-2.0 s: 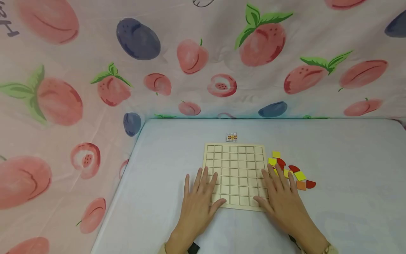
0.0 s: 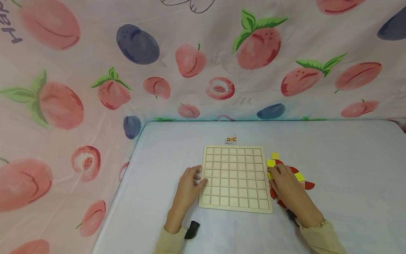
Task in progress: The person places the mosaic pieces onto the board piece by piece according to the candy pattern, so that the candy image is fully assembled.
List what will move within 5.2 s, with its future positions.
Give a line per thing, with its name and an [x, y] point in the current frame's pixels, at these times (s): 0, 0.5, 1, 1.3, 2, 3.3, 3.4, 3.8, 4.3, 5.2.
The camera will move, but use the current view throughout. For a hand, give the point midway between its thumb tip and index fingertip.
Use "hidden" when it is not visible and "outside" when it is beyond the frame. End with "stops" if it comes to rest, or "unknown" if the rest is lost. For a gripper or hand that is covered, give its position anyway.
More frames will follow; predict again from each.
yellow square tile: [271, 176] [271, 176] [273, 175] [272, 176] [262, 175] stops
right hand: [269, 176] [269, 176] [270, 178] [270, 178] [262, 176] [260, 174] [260, 174] [260, 175] [264, 169] [277, 167]

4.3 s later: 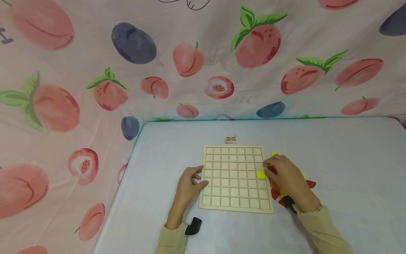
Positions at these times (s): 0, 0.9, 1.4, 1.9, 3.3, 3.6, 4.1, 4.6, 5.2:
red quarter-circle tile: [280, 161] [280, 161] [280, 162] [279, 161] [264, 165] [261, 167] stops
right hand: [265, 169] [277, 166] [278, 164] [278, 164] [264, 164] [260, 167] [259, 166] [259, 165] [264, 166]

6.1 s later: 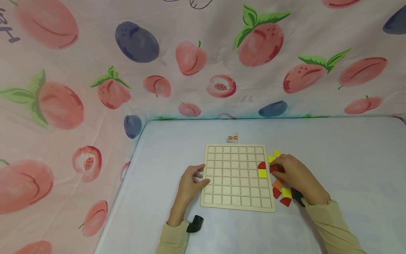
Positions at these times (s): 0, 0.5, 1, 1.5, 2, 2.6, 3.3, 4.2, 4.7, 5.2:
red quarter-circle tile: [273, 169] [273, 169] [271, 174] [266, 179] [263, 182] stops
right hand: [271, 171] [270, 172] [268, 177] [263, 182] [260, 186] [262, 185] [267, 178] [271, 161] stops

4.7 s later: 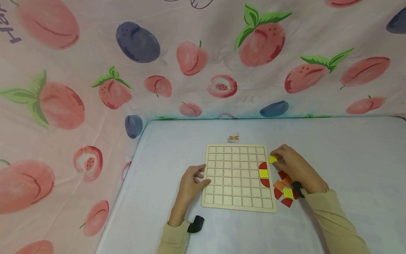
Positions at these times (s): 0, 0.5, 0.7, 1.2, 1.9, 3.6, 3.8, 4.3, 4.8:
red quarter-circle tile: [282, 175] [282, 175] [282, 175] [282, 175] [283, 174] [263, 161] [257, 164] [254, 165] [253, 166]
right hand: [272, 160] [272, 161] [272, 161] [277, 160] [280, 175] [260, 163] [256, 163] [253, 164] [251, 165]

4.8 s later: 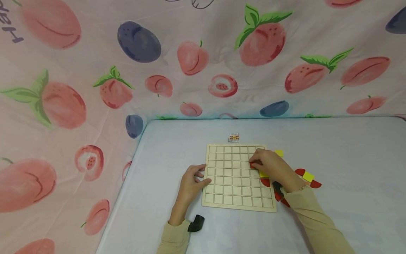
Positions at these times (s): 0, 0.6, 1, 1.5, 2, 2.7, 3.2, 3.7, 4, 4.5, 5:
orange square tile: [279, 186] [279, 186] [279, 186] [279, 186] [279, 186] [280, 185] [277, 183] [266, 176] [258, 172] [255, 172] [254, 173]
right hand: [251, 164] [257, 166] [265, 172] [275, 185] [277, 187] [278, 189] [274, 188] [265, 180] [258, 175] stops

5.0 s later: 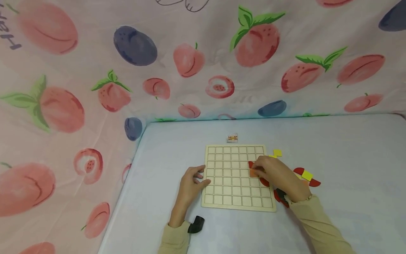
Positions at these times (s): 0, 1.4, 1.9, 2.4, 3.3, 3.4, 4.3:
red quarter-circle tile: [277, 195] [277, 195] [277, 195] [277, 195] [278, 193] [277, 193] [273, 187]
right hand: [255, 173] [266, 175] [276, 186] [276, 197] [276, 197] [276, 197] [271, 191]

